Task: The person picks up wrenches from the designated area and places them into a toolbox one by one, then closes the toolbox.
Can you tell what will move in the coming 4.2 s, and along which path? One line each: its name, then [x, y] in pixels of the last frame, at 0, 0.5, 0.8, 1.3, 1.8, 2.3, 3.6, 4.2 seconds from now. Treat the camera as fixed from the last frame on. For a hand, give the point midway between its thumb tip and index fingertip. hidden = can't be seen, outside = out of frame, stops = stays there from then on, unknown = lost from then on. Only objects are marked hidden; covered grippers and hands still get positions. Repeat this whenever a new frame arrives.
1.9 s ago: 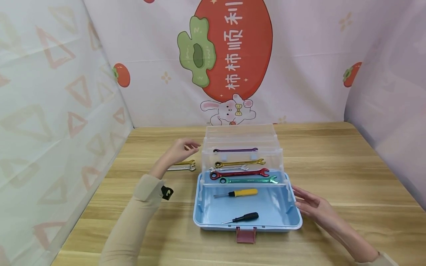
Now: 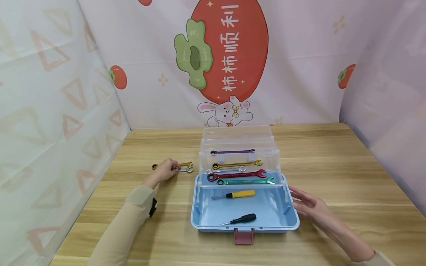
silver open-end wrench: [176, 171] [176, 170] [176, 171] [176, 170] [176, 170] [175, 167] [174, 151] [182, 141]
left hand: [177, 172] [177, 172] [177, 173] [176, 174] [177, 174] [175, 171] [174, 154] [183, 143]

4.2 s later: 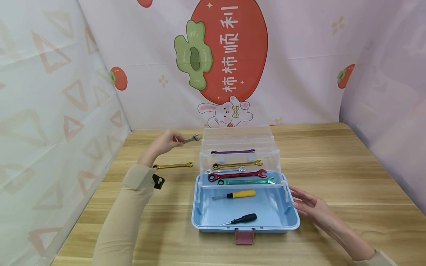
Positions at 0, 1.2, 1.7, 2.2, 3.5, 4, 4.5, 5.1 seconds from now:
silver open-end wrench: [182, 142] [211, 132] [224, 133] [235, 134] [245, 146] stops
left hand: [183, 144] [211, 133] [226, 134] [237, 135] [249, 146] stops

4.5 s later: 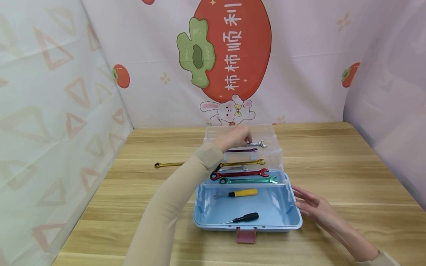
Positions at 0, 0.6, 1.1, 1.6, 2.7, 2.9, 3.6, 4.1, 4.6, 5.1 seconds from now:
left hand: [251, 145] [251, 146] [250, 142] [241, 142] [204, 147] [201, 148] [190, 157] [185, 160] [181, 163] [181, 165]

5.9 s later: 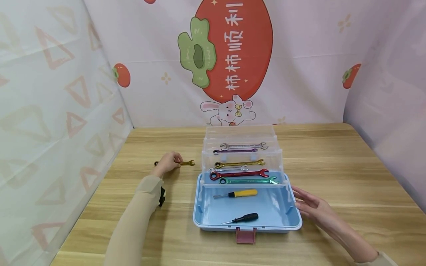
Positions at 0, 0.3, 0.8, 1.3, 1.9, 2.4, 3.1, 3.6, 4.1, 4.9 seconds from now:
gold ratchet wrench: [176, 163] [176, 164] [175, 164] [175, 162] [176, 157] [178, 150] [185, 137] [198, 133] [211, 130] [229, 130]
left hand: [180, 165] [180, 166] [180, 166] [179, 165] [179, 159] [180, 152] [187, 139] [200, 133] [213, 132] [232, 131]

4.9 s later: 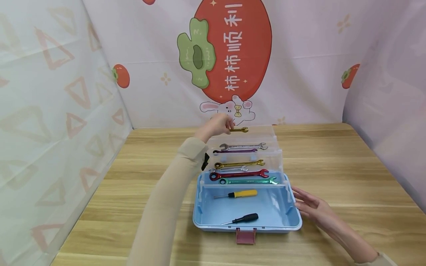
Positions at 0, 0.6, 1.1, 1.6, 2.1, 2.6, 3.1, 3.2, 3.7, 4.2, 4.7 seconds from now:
gold ratchet wrench: [228, 130] [235, 131] [238, 135] [236, 137] [235, 136] stops
left hand: [232, 132] [239, 133] [242, 137] [240, 137] [238, 136] [238, 136] [236, 133] [235, 133] [221, 131] [203, 138] [199, 150]

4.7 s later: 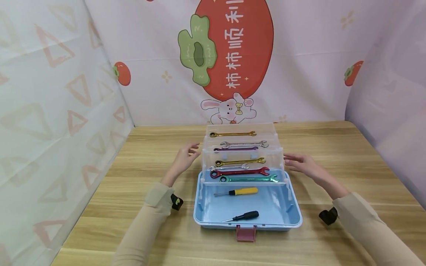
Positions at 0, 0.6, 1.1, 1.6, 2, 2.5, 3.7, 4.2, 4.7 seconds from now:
blue toolbox with clear lid: [245, 180] [245, 180] [244, 181] [245, 180] [245, 180] [246, 179] [247, 180] [248, 187] [247, 191]
left hand: [199, 148] [202, 158] [203, 159] [202, 159] [202, 156] [201, 155] [194, 156] [193, 160] [194, 171]
right hand: [285, 158] [284, 158] [284, 160] [283, 160] [283, 156] [287, 155] [295, 155] [299, 157] [299, 172]

